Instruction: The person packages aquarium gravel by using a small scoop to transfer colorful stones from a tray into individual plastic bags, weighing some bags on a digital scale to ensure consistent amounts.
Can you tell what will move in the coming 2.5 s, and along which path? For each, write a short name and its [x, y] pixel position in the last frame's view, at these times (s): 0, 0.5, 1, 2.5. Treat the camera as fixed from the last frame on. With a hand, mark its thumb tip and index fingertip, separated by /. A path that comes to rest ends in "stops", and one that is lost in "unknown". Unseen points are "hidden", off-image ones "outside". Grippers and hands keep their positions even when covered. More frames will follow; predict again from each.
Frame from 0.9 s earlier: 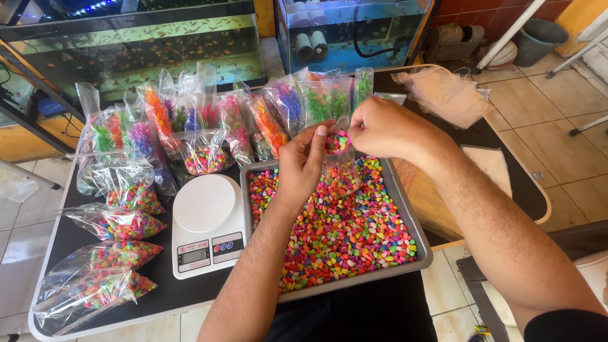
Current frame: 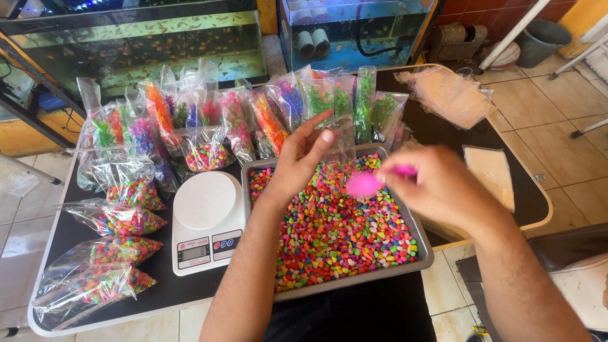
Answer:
pink plastic scoop: [374, 181] [359, 210] stops
clear plastic bag of colorful gravel: [334, 160] [337, 163] [342, 154] [342, 109]
left hand: [334, 134]/[336, 110] [332, 172]/[331, 166] [318, 156]/[328, 143] [344, 162]/[335, 133]
right hand: [387, 184]/[378, 184] [357, 173]/[353, 160] [362, 146]/[362, 144] [344, 145]/[347, 124]

